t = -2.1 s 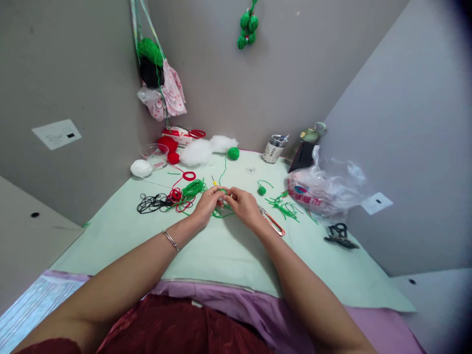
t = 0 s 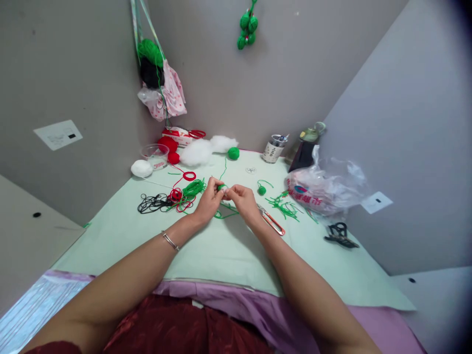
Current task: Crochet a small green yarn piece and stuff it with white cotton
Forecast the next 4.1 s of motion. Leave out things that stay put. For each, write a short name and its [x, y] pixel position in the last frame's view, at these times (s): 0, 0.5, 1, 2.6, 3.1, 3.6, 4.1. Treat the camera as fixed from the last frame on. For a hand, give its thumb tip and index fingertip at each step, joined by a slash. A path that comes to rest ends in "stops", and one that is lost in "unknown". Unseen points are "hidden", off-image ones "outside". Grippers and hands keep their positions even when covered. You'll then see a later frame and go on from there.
small green crocheted piece: [221, 188] [220, 191] [224, 187] [212, 182] [203, 174] [206, 175] [218, 182]
yellow-handled crochet hook: hidden hidden hidden [218, 193] [213, 185] [227, 197] [246, 213]
left hand: [227, 189]/[223, 187] [224, 183]/[224, 179] [230, 188]/[227, 185] [217, 178]/[218, 174] [207, 173]/[206, 170] [210, 177]/[209, 171] [224, 186]/[223, 181]
right hand: [224, 187]/[227, 198] [224, 198]/[223, 203] [227, 188]/[229, 197] unknown

